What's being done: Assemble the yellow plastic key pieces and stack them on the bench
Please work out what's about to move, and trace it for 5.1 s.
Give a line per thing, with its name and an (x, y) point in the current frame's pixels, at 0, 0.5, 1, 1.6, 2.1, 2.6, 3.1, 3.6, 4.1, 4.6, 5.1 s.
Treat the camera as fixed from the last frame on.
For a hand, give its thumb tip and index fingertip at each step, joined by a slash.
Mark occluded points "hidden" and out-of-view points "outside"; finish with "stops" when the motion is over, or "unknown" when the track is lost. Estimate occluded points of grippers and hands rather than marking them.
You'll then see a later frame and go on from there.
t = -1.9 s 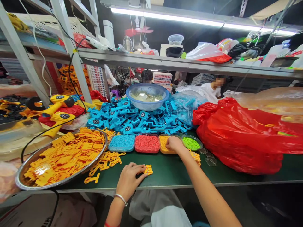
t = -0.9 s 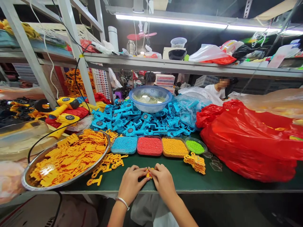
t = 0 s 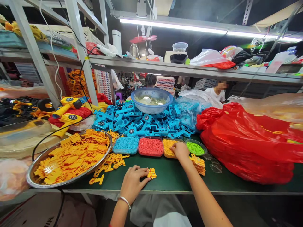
right hand: (172, 147)/(173, 148) (194, 143)/(195, 142) (194, 148)/(196, 147) (188, 140)/(187, 140) (152, 169)/(147, 171) (154, 169)/(149, 163) (220, 171)/(219, 167) (182, 190)/(183, 175) (191, 192)/(187, 176) (195, 187)/(197, 173) (152, 171)/(148, 155)

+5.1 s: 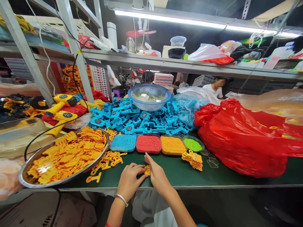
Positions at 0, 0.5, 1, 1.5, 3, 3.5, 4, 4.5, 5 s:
yellow plastic key piece: (147, 171) (146, 173) (148, 171) (148, 170) (147, 170) (145, 171) (146, 172) (147, 175) (154, 191)
clear plastic cover: hidden hidden hidden (211, 161) (159, 169) (147, 169) (147, 171) (152, 175) (158, 180)
left hand: (148, 173)/(147, 172) (147, 174)/(147, 174) (148, 175)/(147, 172) (147, 173)/(147, 172) (146, 172)/(146, 165) (142, 168)/(144, 166) (141, 169)/(145, 168) (148, 191)/(152, 171) (152, 190)/(156, 187)
right hand: (150, 168)/(145, 153) (147, 168)/(142, 156) (205, 168)/(205, 162) (210, 166)/(207, 161) (155, 173)/(158, 163) (151, 173)/(145, 166) (150, 174)/(144, 170) (151, 189)/(146, 171) (160, 193)/(152, 184)

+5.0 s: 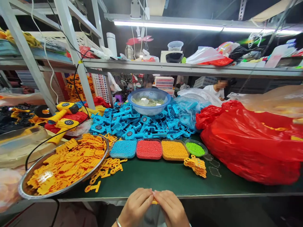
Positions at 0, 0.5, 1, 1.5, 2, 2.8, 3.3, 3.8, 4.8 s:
yellow plastic key piece: (154, 202) (164, 197) (196, 169) (196, 162) stops
clear plastic cover: (159, 189) (166, 196) hidden hidden hidden hidden hidden hidden hidden
yellow plastic key piece: hidden hidden hidden hidden hidden hidden (148, 182) (158, 182) (158, 179)
left hand: (152, 201)/(156, 197) (168, 200)/(167, 195) (164, 187)/(164, 168) (160, 184)/(161, 177) (100, 180)/(105, 176) (63, 161)/(64, 161) (147, 185)/(150, 186) (140, 180)/(144, 174) (153, 175)/(156, 178)
right hand: (161, 204)/(152, 194) (178, 201)/(172, 195) (202, 176)/(200, 171) (209, 171)/(204, 165) (169, 173)/(169, 172) (170, 173)/(169, 173) (170, 171)/(169, 172) (161, 187)/(158, 179) (162, 182)/(159, 176)

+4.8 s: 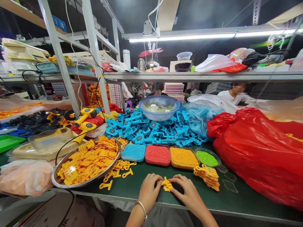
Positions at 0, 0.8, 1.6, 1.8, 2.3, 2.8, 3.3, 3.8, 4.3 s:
right hand: (170, 188)/(168, 182) (171, 188)/(168, 182) (134, 151)/(136, 148) (135, 152)/(138, 151) (136, 152)/(139, 154) (159, 167)/(160, 170) (166, 181)/(164, 183) (165, 181)/(163, 183) (170, 175)/(170, 185)

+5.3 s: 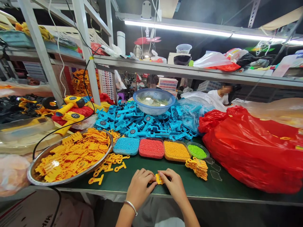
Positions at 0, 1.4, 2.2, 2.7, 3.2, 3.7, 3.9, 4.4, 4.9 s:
left hand: (157, 183)/(155, 183) (155, 183)/(155, 168) (154, 182)/(154, 165) (155, 183)/(154, 166) (157, 184)/(156, 168) (160, 184)/(157, 173) (161, 185)/(157, 174) stops
right hand: (160, 172)/(157, 173) (152, 151)/(153, 150) (160, 166)/(159, 168) (163, 172)/(159, 172) (160, 177)/(155, 172) (177, 151)/(174, 150) (174, 152)/(172, 153) (174, 150)/(173, 151) (174, 152)/(172, 153)

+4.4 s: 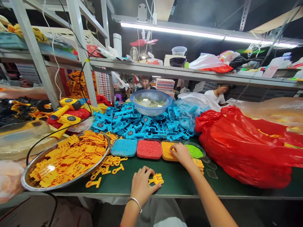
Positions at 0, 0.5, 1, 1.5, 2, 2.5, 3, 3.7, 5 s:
right hand: (172, 151)/(171, 151) (171, 153)/(170, 154) (169, 157)/(168, 158) (161, 178)/(156, 178) (195, 150)/(192, 148) (195, 153)/(196, 154) (198, 148)/(196, 149) (160, 175)/(157, 178) (160, 176)/(155, 176)

